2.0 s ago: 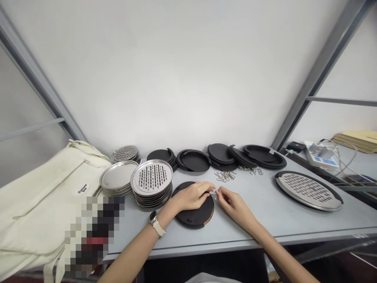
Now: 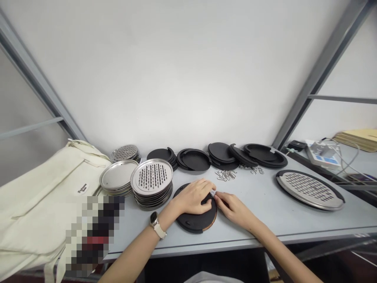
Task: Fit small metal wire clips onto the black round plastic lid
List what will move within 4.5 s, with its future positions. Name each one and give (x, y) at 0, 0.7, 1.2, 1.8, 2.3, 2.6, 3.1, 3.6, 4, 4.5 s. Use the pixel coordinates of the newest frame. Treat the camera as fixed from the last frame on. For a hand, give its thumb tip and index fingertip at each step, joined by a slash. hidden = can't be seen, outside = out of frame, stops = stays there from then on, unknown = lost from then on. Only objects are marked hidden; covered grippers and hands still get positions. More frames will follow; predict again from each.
right hand: (214, 196)/(219, 207) (214, 197)/(214, 205) (215, 196)/(214, 203) (218, 192)/(224, 202) (214, 195)/(217, 203) (215, 196)/(219, 204) stops

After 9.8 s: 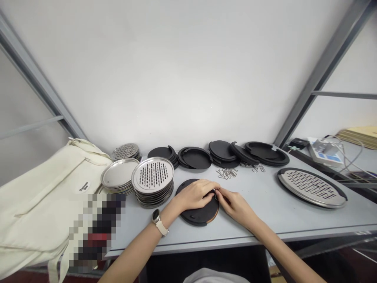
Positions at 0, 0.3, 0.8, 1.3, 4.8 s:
right hand: (217, 194)/(216, 200) (218, 194)/(217, 201) (218, 194)/(219, 201) (222, 189)/(227, 199) (218, 192)/(219, 198)

